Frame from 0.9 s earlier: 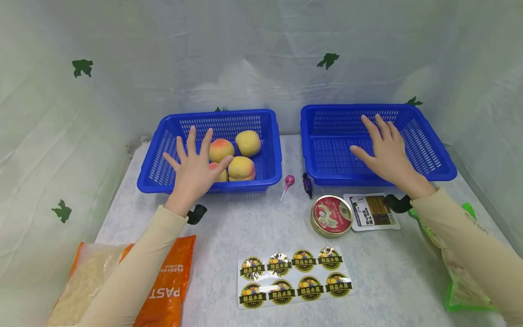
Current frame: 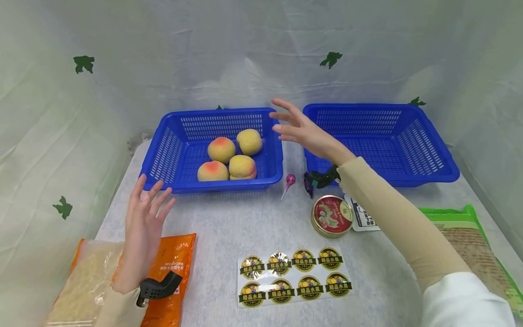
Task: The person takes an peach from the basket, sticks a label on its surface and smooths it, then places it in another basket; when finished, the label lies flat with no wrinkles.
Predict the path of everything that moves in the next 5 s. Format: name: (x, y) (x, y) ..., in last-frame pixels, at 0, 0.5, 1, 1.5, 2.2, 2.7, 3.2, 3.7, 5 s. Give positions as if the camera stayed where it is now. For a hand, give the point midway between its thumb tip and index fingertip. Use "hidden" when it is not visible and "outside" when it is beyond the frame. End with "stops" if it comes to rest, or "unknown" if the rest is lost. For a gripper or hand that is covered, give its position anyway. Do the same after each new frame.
yellow peach: (243, 169) (243, 169) (243, 169) (243, 169) (240, 166) (240, 149) (251, 148) (256, 181) (262, 221)
left hand: (139, 185) (161, 186) (171, 179) stops
right hand: (266, 114) (238, 136) (229, 149) (226, 162) (227, 158) (229, 140) (244, 137) (250, 170) (252, 215)

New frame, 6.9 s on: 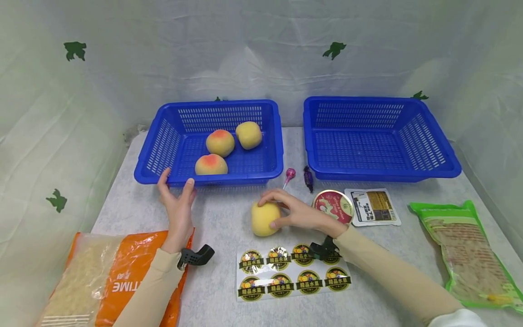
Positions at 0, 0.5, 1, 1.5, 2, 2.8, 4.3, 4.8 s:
black and gold fruit sticker: (252, 262) (252, 262) (252, 262) (252, 262) (251, 267) (268, 239) (268, 220) (267, 219)
left hand: (171, 174) (183, 187) (233, 245) (238, 263) (238, 265) (240, 256) (255, 217) (253, 216)
right hand: (256, 215) (263, 209) (256, 236) (248, 260) (246, 262) (257, 231) (258, 208) (257, 215)

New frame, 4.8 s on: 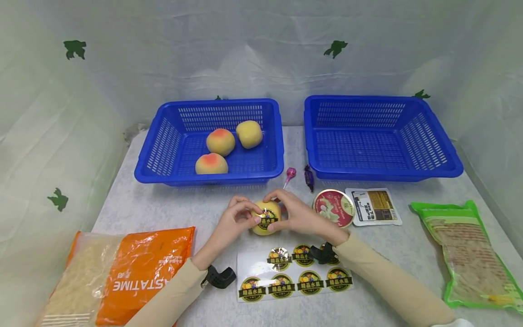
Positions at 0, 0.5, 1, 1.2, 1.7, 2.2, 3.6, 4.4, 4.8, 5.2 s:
yellow peach: (266, 218) (267, 218) (266, 217) (265, 217) (266, 217) (267, 217) (341, 139) (348, 152) (342, 159) (339, 160)
black and gold fruit sticker: (267, 219) (266, 219) (265, 218) (265, 218) (265, 220) (266, 219) (342, 135) (350, 148) (347, 158) (343, 159)
left hand: (253, 216) (255, 218) (257, 220) (256, 218) (265, 218) (262, 218) (339, 138) (347, 152) (339, 158) (335, 146)
right hand: (258, 215) (261, 208) (262, 205) (262, 203) (294, 189) (365, 174) (371, 171) stops

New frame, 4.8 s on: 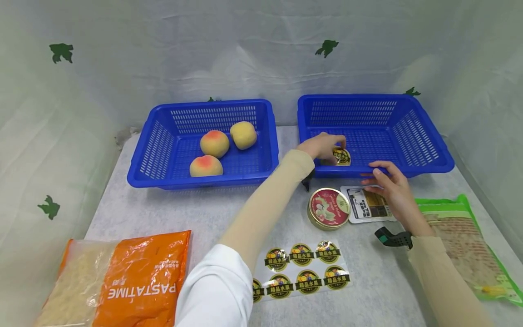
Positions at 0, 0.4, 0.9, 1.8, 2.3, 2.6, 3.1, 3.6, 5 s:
yellow peach with red blush: (206, 168) (206, 168) (206, 168) (206, 168) (206, 168) (206, 168) (206, 168) (208, 168) (228, 153)
left hand: (334, 156) (329, 144) (284, 124) (170, 183) (168, 177) stops
right hand: (365, 168) (365, 169) (359, 172) (264, 150) (211, 140) (200, 148) (191, 161) (196, 165) (227, 140)

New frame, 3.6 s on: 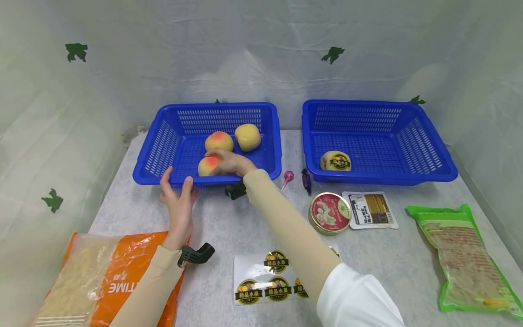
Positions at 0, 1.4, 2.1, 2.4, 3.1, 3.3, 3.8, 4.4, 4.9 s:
yellow peach with red blush: (212, 167) (232, 152) (273, 207) (275, 217) (274, 212) (275, 213) (274, 207) (256, 196) (256, 196)
left hand: (172, 172) (172, 173) (172, 173) (172, 172) (197, 187) (222, 201) (257, 232) (260, 265) (254, 275)
right hand: (200, 164) (232, 140) (268, 196) (270, 209) (268, 208) (269, 208) (276, 205) (280, 218) (269, 250)

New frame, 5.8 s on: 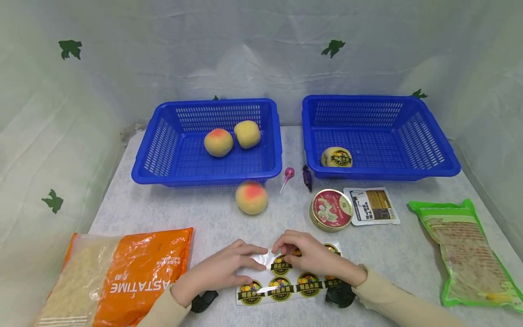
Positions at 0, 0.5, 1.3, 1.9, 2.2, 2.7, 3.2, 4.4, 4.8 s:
yellow peach with red blush: (252, 198) (252, 198) (250, 202) (270, 217) (272, 220) (272, 220) (271, 220) (268, 216) (268, 216)
black and gold fruit sticker: (281, 263) (280, 255) (285, 247) (288, 232) (282, 225) (278, 221) (275, 219) (267, 212) (268, 212)
left hand: (252, 274) (245, 221) (249, 210) (262, 218) (265, 220) (264, 215) (261, 213) (263, 211) (260, 208)
right hand: (271, 254) (276, 246) (279, 237) (281, 220) (274, 212) (267, 207) (268, 206) (269, 211) (268, 216)

